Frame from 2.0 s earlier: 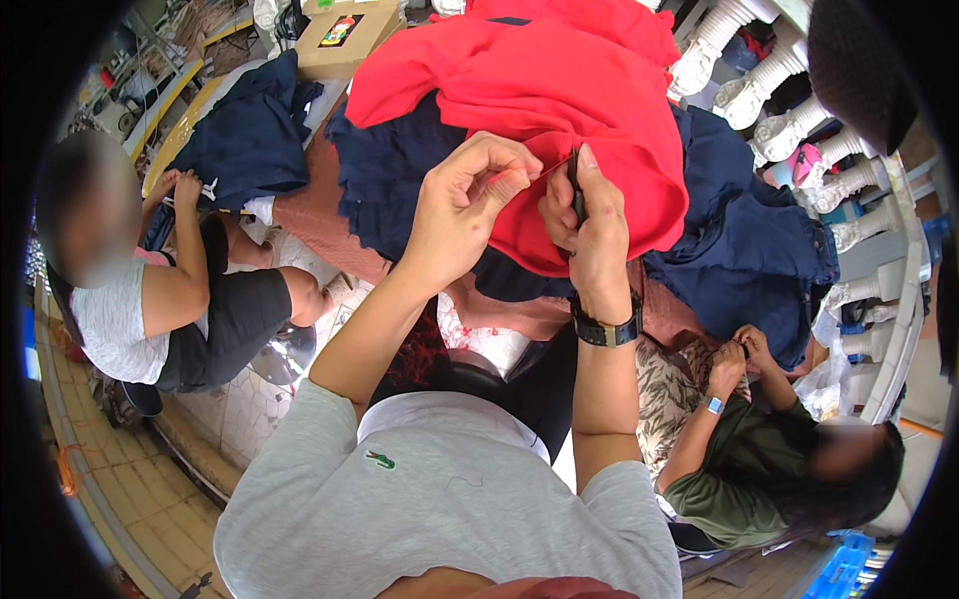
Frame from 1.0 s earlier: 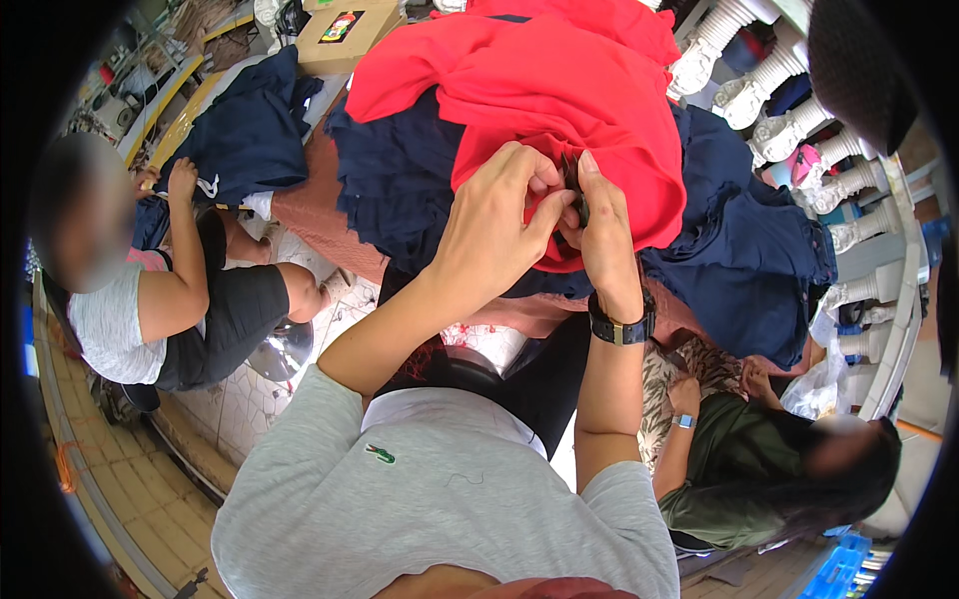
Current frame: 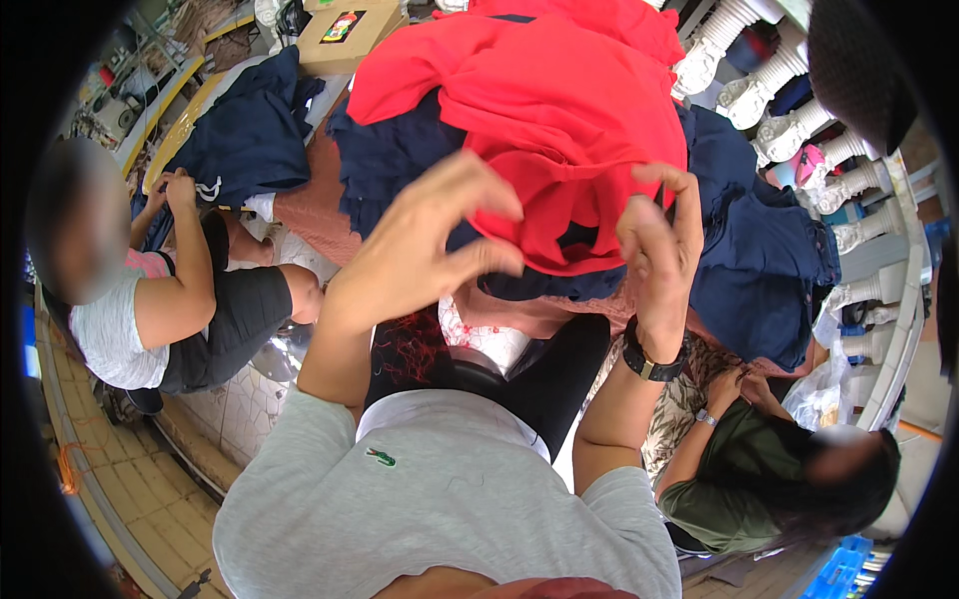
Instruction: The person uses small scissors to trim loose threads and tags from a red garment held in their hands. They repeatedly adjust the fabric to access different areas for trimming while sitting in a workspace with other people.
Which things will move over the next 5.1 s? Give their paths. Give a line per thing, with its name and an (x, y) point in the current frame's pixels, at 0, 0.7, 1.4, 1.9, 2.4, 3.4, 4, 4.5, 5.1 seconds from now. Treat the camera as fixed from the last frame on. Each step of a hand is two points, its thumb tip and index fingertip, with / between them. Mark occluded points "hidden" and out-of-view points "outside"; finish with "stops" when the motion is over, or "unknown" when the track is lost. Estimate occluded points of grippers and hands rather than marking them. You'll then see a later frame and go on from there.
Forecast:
red garment: (547, 127) (553, 110) (542, 123) (539, 122) (533, 93) (519, 125) (526, 125) (532, 115) (516, 99)
small black thread scissors: (647, 243) (648, 214) (679, 261) (697, 187) (721, 9) (647, 98) (727, 27) (673, 132) (617, 175)
left hand: (520, 268)/(510, 222) (530, 185)/(538, 157) (489, 34)/(478, 22) (499, 12)/(516, 10) outside (495, 18)/(481, 29) (559, 67)/(553, 38) (527, 173)/(524, 85) (556, 154)/(555, 112)
right hand: (643, 193)/(628, 187) (591, 194)/(599, 166) (651, 231)/(664, 229) (662, 163)/(676, 163) (681, 2)/outside (615, 89)/(628, 76) (701, 6)/(700, 10) (637, 98)/(653, 88) (573, 153)/(609, 133)

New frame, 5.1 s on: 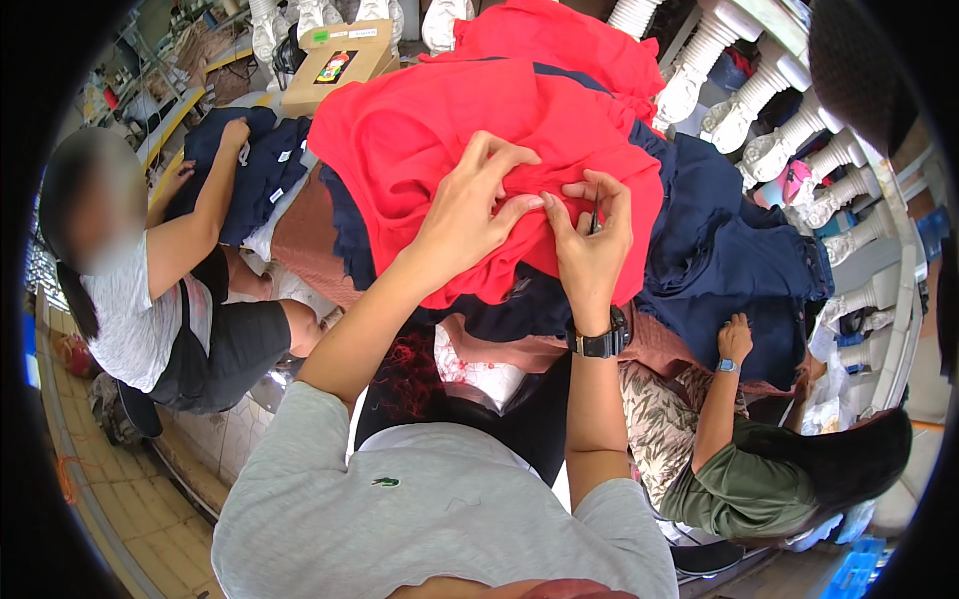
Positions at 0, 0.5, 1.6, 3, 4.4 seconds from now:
red garment: (494, 150) (498, 147) (483, 147) (490, 142) (477, 161)
small black thread scissors: (595, 219) (591, 241) hidden (532, 193) (555, 193)
left hand: (535, 201)/(532, 161) (527, 161)/(524, 167) (512, 169)/(503, 169) (494, 159)/(495, 164) (474, 195)/(451, 170)
right hand: (551, 200)/(586, 177) (553, 211)/(582, 194) (569, 182)/(573, 166) (523, 189)/(533, 183) (525, 182)/(539, 170)

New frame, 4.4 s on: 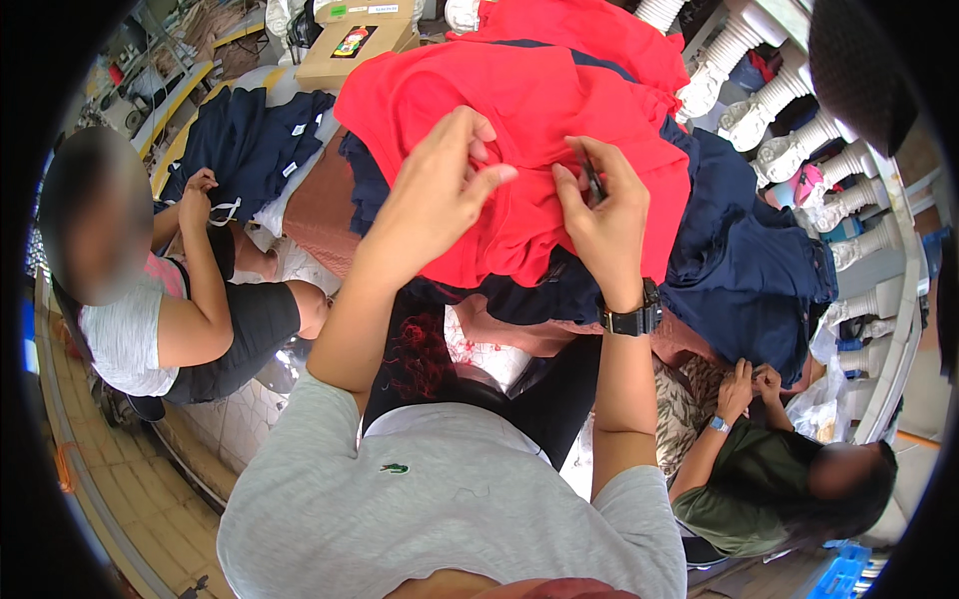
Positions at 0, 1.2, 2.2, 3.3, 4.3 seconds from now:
small black thread scissors: (592, 180) hidden (554, 198) (518, 213) (545, 222)
left hand: (513, 176)/(490, 149) (500, 157)/(500, 163) (506, 154)/(505, 158) (498, 171)/(498, 179) (477, 221)/(473, 220)
right hand: (563, 167)/(578, 157) (525, 186)/(496, 202) (538, 184)/(558, 182) (521, 182)/(502, 199) (528, 211)/(541, 201)

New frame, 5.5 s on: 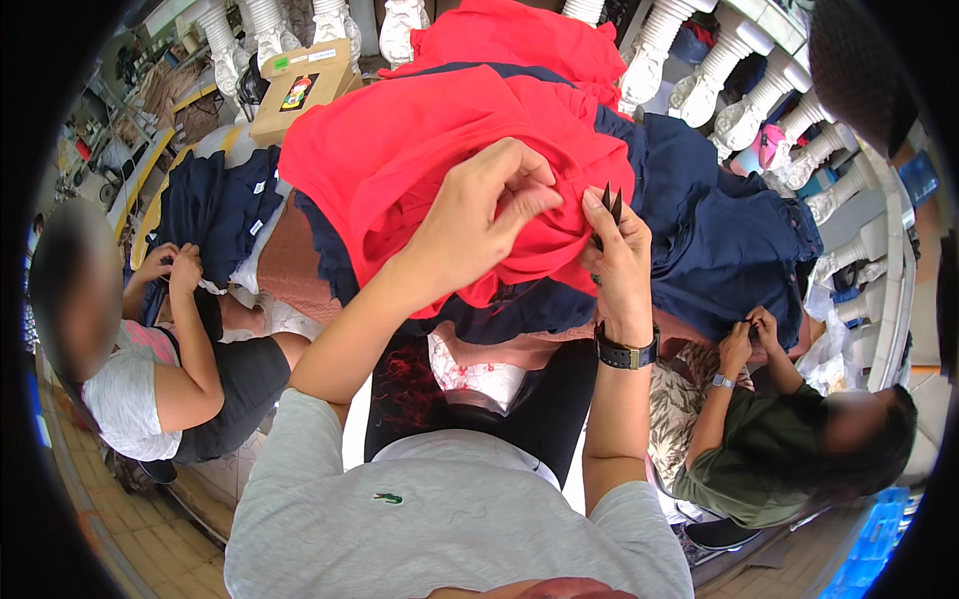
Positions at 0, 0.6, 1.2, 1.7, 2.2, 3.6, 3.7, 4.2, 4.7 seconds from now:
red garment: (457, 157) (456, 182) (442, 212) (415, 139) (365, 205) (403, 178) (436, 166) (502, 179) (490, 188)
small black thread scissors: (608, 217) (639, 219) hidden hidden hidden hidden hidden (659, 242) (618, 309)
left hand: (549, 192)/(539, 183) (476, 325)/(462, 312) (378, 341)/(366, 254) outside unknown
right hand: (590, 196)/(577, 194) (601, 203)/(595, 196) (629, 227)/(626, 212) (406, 309)/(461, 247) (650, 235)/(652, 213) (813, 65)/(786, 40) outside (623, 213)/(629, 223) (550, 292)/(564, 273)

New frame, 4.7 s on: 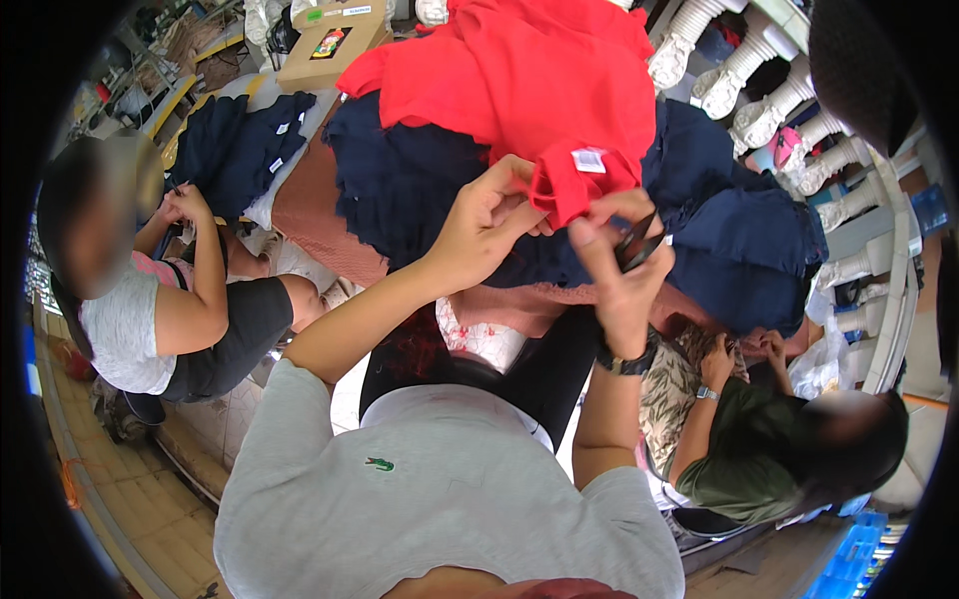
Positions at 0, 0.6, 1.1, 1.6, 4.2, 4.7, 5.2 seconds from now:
red garment: (532, 112) (531, 119) (520, 92) (524, 68) (524, 68) (524, 68) (516, 77)
small black thread scissors: (637, 244) hidden hidden hidden hidden (656, 210) (655, 164)
left hand: (544, 209)/(550, 192) (512, 66)/(536, 46) (381, 72)/(385, 59) (349, 60)/(353, 5) unknown
right hand: (574, 222)/(589, 206) (592, 124)/(614, 123) (651, 154)/(646, 135) (579, 139)/(590, 125) (749, 270)/(762, 240) (627, 194)/(635, 169) (623, 139)/(638, 132)

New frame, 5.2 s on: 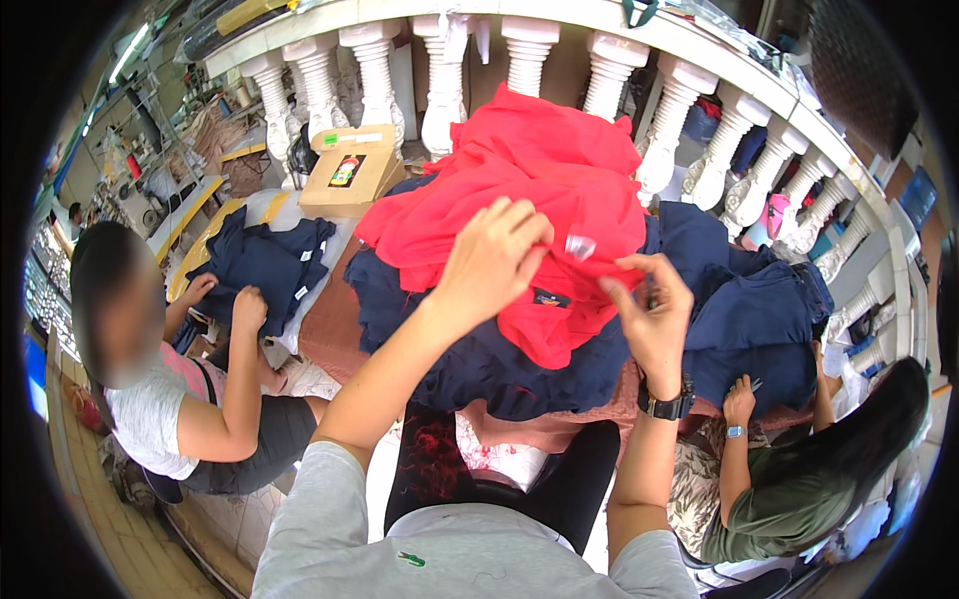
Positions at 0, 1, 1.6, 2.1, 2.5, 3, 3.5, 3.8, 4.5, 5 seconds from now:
small black thread scissors: (647, 297) hidden (568, 299) (518, 299) (512, 319) (521, 310) (558, 325) (564, 306) (536, 303) (498, 297)
left hand: (540, 248)/(537, 236) (459, 228)/(457, 214) (524, 268)/(501, 256) (495, 264)/(498, 269) (496, 286)/(495, 290) (506, 295)/(503, 296) (471, 309)/(471, 312) (496, 284)/(471, 265) (491, 252)/(485, 253) (479, 267)/(479, 267)
right hand: (618, 277)/(630, 269) (611, 166)/(626, 157) (540, 289)/(550, 276) (532, 271)/(498, 303) (521, 285)/(499, 326) (522, 277)/(510, 315) (568, 291)/(541, 333) (535, 300)/(543, 293) (515, 294)/(513, 312) (506, 269)/(486, 311)

